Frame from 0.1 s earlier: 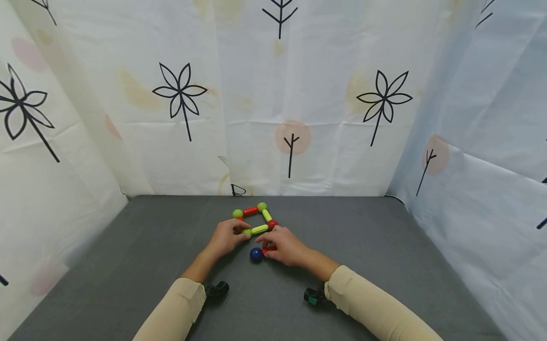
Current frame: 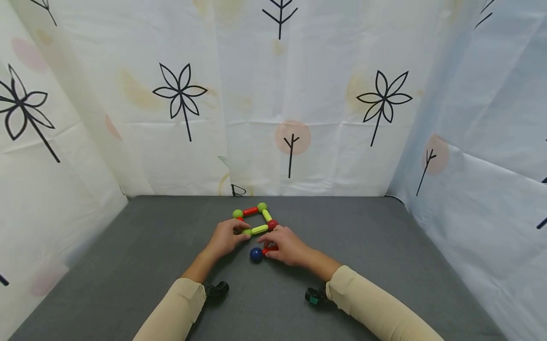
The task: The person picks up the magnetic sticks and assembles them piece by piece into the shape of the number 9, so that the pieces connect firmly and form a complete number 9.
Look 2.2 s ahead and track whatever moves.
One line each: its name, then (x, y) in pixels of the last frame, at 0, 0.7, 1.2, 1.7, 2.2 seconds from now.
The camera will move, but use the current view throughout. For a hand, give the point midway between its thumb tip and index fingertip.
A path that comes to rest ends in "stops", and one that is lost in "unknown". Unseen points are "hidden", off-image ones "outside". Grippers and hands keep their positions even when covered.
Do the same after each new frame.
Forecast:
magnetic stick and ball number 9 assembly: (259, 229) (260, 230) (263, 230) (274, 230) (279, 230)
left hand: (249, 234) (245, 234) (248, 232) (258, 229) (264, 229)
right hand: (260, 251) (276, 248) (279, 254) (284, 258) (289, 259)

